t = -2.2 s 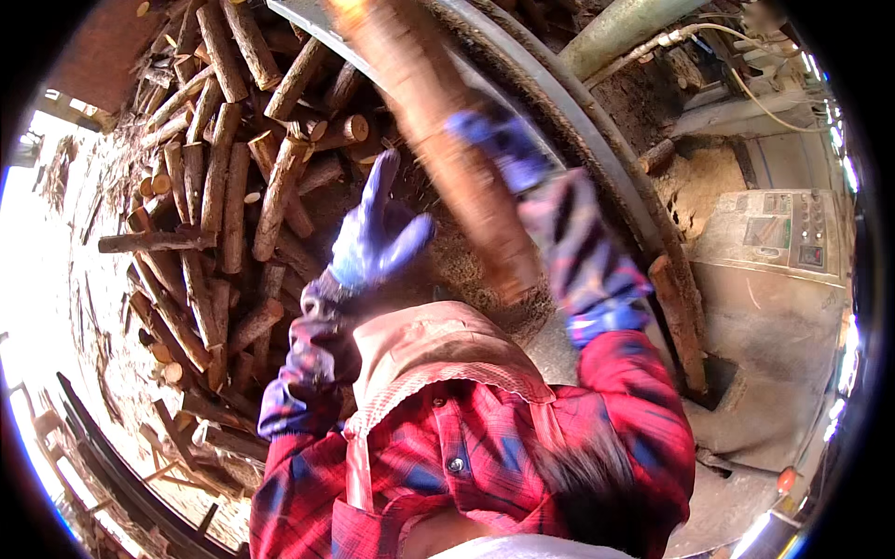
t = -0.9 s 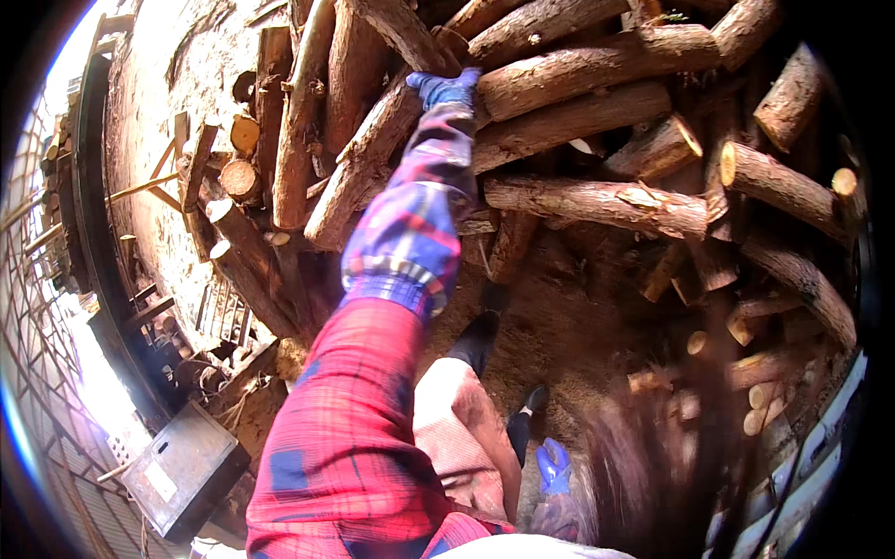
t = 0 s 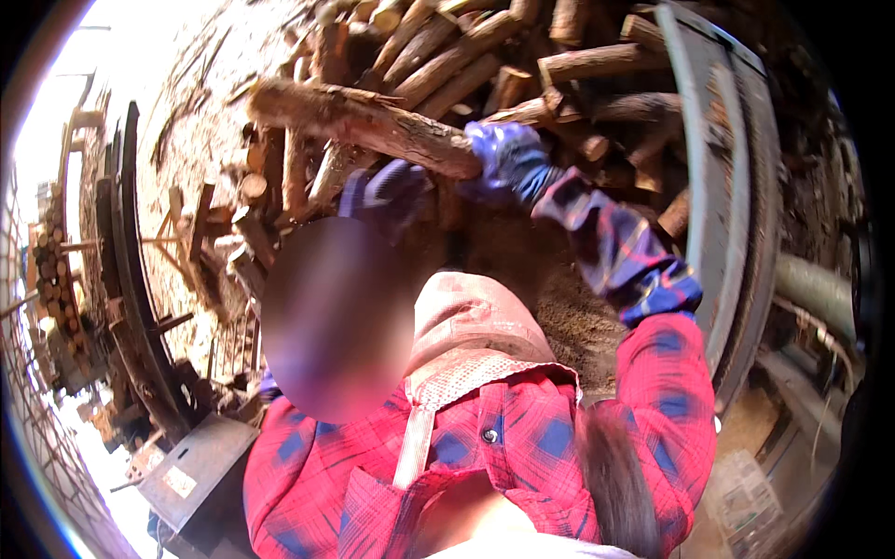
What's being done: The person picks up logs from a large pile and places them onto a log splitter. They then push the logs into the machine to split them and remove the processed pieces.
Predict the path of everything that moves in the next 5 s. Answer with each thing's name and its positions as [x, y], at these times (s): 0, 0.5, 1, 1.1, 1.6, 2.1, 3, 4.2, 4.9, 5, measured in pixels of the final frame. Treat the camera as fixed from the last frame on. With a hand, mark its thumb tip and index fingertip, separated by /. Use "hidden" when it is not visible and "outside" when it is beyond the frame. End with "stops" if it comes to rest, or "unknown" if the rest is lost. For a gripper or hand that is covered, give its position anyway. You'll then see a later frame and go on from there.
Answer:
slender rough-barked log: [366, 126] [802, 368] [764, 308] [752, 326] hidden hidden hidden hidden hidden hidden
pale pinkish log: [517, 116] [517, 116] [517, 116] [517, 116] [501, 131] [455, 178] [752, 183] [724, 353] stops
knotty brown log: [333, 165] [333, 165] [333, 165] [333, 165] [333, 165] [333, 165] [333, 165] [320, 138] [477, 161] [596, 130]
left hand: [376, 181]/[402, 168] [796, 317]/[804, 281] [447, 224]/[444, 225] [440, 229]/[438, 234] [441, 200]/[446, 200] [464, 184]/[464, 179] [601, 208]/[584, 166] [315, 141]/[330, 145] [442, 114]/[481, 109] [570, 85]/[603, 92]
right hand: [465, 180]/[472, 137] [747, 358]/[790, 327] [728, 347]/[767, 348] [672, 311]/[712, 289] [573, 112]/[575, 115] [490, 215]/[508, 203] [735, 231]/[777, 211] [382, 149]/[377, 104] [472, 231]/[521, 172] [574, 236]/[638, 187]

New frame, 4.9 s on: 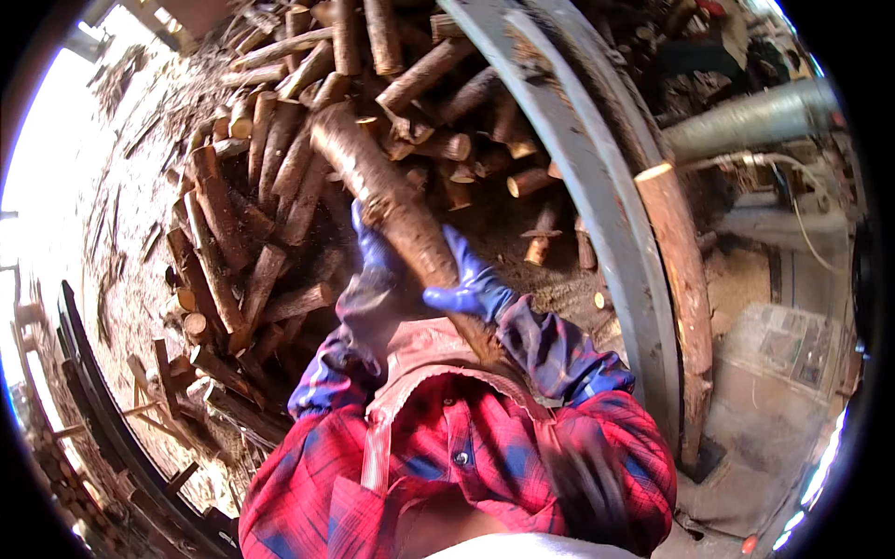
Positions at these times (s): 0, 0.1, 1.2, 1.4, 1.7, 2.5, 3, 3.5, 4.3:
knotty brown log: [403, 224] [493, 149] [624, 96] [624, 96] [624, 96] [624, 96] [624, 96] hidden hidden
straight brown log: [425, 74] [425, 74] [425, 74] [425, 74] [434, 59] [398, 142] [592, 45] [584, 60] [584, 60]
orange-brown log: [367, 158] [367, 158] [367, 158] [367, 158] [367, 158] [367, 158] [367, 158] [367, 158] [381, 210]
left hand: [356, 194]/[388, 174] [465, 123]/[491, 115] [344, 176]/[340, 187] [382, 125]/[364, 112] [408, 95]/[402, 80] [427, 239]/[419, 209] [498, 184]/[461, 169] [385, 225]/[373, 231] [368, 201]/[380, 199]
right hand: [430, 287]/[447, 216] [520, 251]/[553, 184] [484, 83]/[484, 52] [496, 82]/[496, 47] [515, 95]/[518, 61] [406, 159]/[387, 169] [598, 79]/[621, 42] [433, 134]/[430, 96] [370, 205]/[377, 182]

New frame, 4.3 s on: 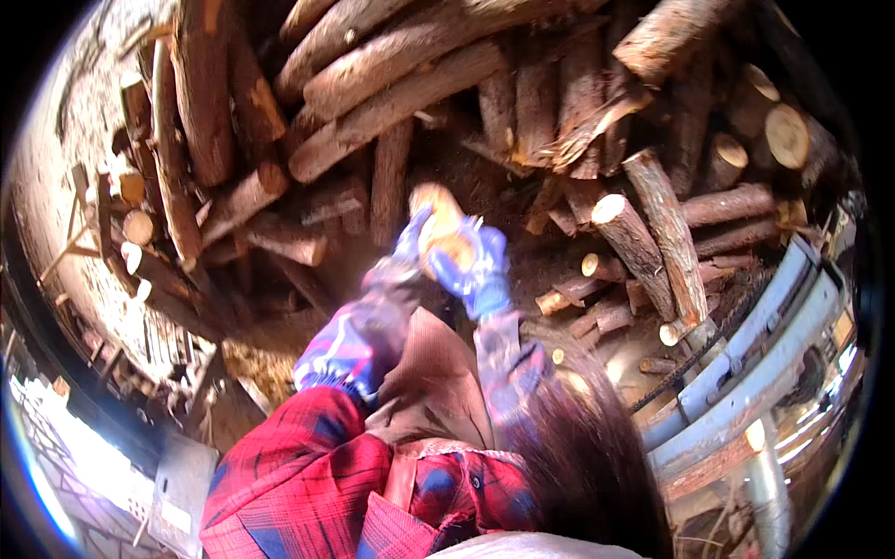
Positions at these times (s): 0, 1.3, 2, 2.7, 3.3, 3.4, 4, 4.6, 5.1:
orange-brown log: [442, 231] [780, 359] [745, 419] [699, 475] [699, 475] hidden hidden hidden hidden
long brown log: [396, 106] [396, 106] [416, 104] [503, 302] [832, 362] [820, 305] [713, 492] stops
thick reddish rough-barked log: [420, 42] [420, 42] [420, 42] [420, 42] [420, 42] [420, 42] [464, 62] [540, 139] [531, 127]
left hand: [435, 215]/[451, 210] [444, 414]/[420, 356] [338, 143]/[336, 124] [485, 423]/[486, 373] [457, 398]/[442, 350] [436, 378]/[418, 335] [453, 115]/[430, 53] [503, 169]/[509, 110] [494, 166]/[491, 117]
right hand: [436, 263]/[468, 228] [752, 379]/[782, 365] [481, 290]/[500, 260] [491, 286]/[506, 236] unknown

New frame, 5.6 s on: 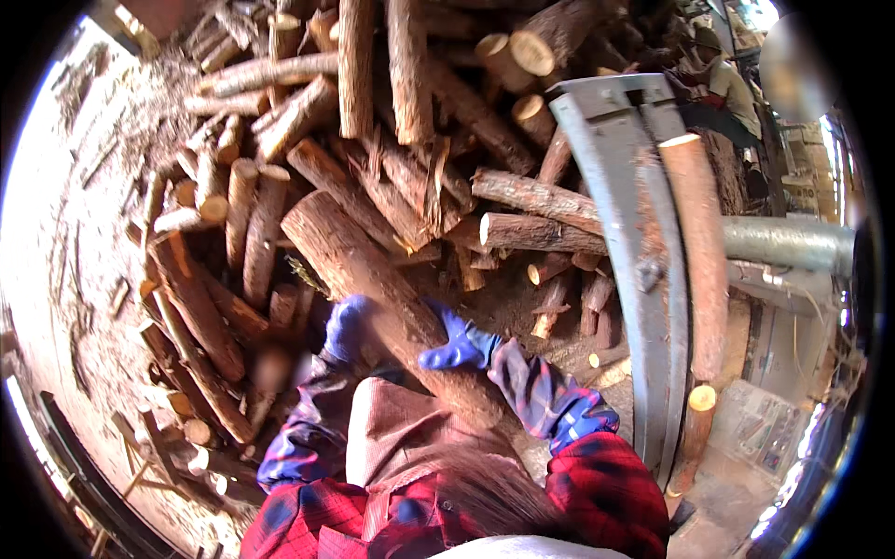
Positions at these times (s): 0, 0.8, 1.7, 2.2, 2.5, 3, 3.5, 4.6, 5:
thick reddish rough-barked log: [392, 307] [632, 79] [628, 81] [628, 81] [628, 81] [649, 109] [669, 139] [714, 315] [714, 315]
thick dark-barked log: [562, 31] [562, 31] [562, 31] [560, 24] [679, 8] hidden hidden hidden hidden
left hand: [367, 314]/[372, 307] [558, 71]/[533, 49] [483, 53]/[489, 82] [508, 33]/[533, 53] [652, 0]/[655, 3] outside outside [438, 156]/[415, 151] [412, 71]/[377, 70]
right hand: [421, 363]/[420, 297] [663, 96]/[639, 44] [581, 152]/[607, 113] [558, 199]/[573, 168] [557, 155]/[571, 128] [562, 140]/[586, 107] [662, 206]/[696, 134] [588, 189]/[610, 130] [541, 124]/[557, 75]

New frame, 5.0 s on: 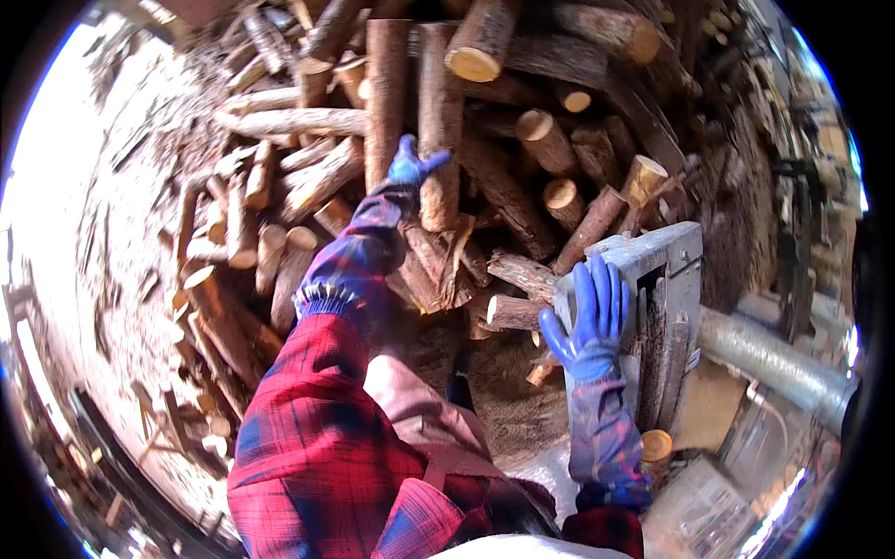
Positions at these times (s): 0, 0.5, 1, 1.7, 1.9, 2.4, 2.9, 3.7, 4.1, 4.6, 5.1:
tan stringy-barked log: [439, 126] [435, 180] [451, 360] [658, 398] [662, 424] [662, 424] [662, 424] hidden hidden hidden hidden
straight grey-brown log: [386, 101] [386, 101] [386, 101] [386, 101] [386, 101] [386, 110] [393, 267] [667, 375] [654, 412] stops
thick red-brown log: [484, 36] [484, 36] [484, 36] [484, 36] [484, 36] [484, 36] [484, 36] [484, 36] [484, 36] [443, 17] [452, 16]
left hand: [447, 159]/[413, 141] [450, 159]/[430, 144] [426, 320]/[442, 318] [449, 364]/[429, 332] [410, 296]/[398, 290] [401, 132]/[363, 113] [401, 263]/[401, 254] [549, 443]/[530, 387] [385, 372]/[372, 363] [422, 95]/[397, 52] [435, 76]/[419, 29]
right hand: [551, 309]/[583, 264] [555, 307]/[578, 267] [480, 431]/[508, 359] [642, 442]/[688, 424] [592, 399]/[636, 371] [561, 324]/[589, 292] [552, 322]/[583, 290] [650, 390]/[698, 361] [605, 381]/[652, 358] [534, 292]/[551, 257] [538, 288]/[557, 258]

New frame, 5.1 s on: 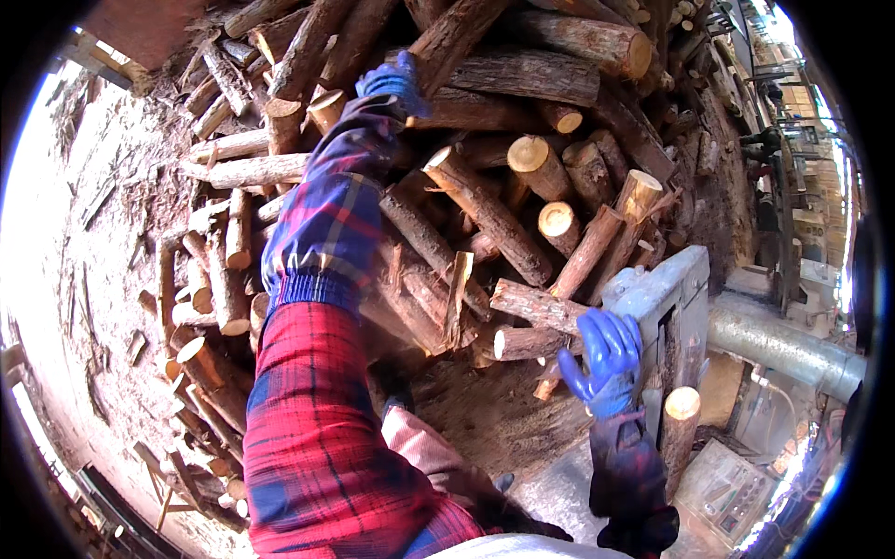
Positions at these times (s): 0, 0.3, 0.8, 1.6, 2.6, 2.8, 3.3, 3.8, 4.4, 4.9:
thick red-brown log: [447, 42] [420, 146] [407, 424] [676, 339] hidden hidden [646, 439] stops
flaky-barked brown log: [286, 343] [286, 343] [286, 343] [286, 343] [289, 351] [304, 382] [373, 462] [568, 457] [632, 480] [622, 457]
left hand: [430, 112]/[407, 57] [421, 225]/[415, 188] [411, 492]/[418, 479] [499, 508]/[477, 478] [315, 403]/[334, 394] [305, 381]/[319, 367] [396, 512]/[388, 487] [515, 517]/[509, 471] [601, 459]/[653, 434] [574, 471]/[581, 457]
right hand: [568, 352]/[586, 321] [520, 353]/[559, 312] [425, 403]/[396, 402] [664, 398]/[697, 356] [302, 316]/[295, 290] [324, 388]/[320, 351] [355, 444]/[350, 448] [556, 480]/[578, 414] [591, 504]/[611, 480] [603, 486]/[642, 433]

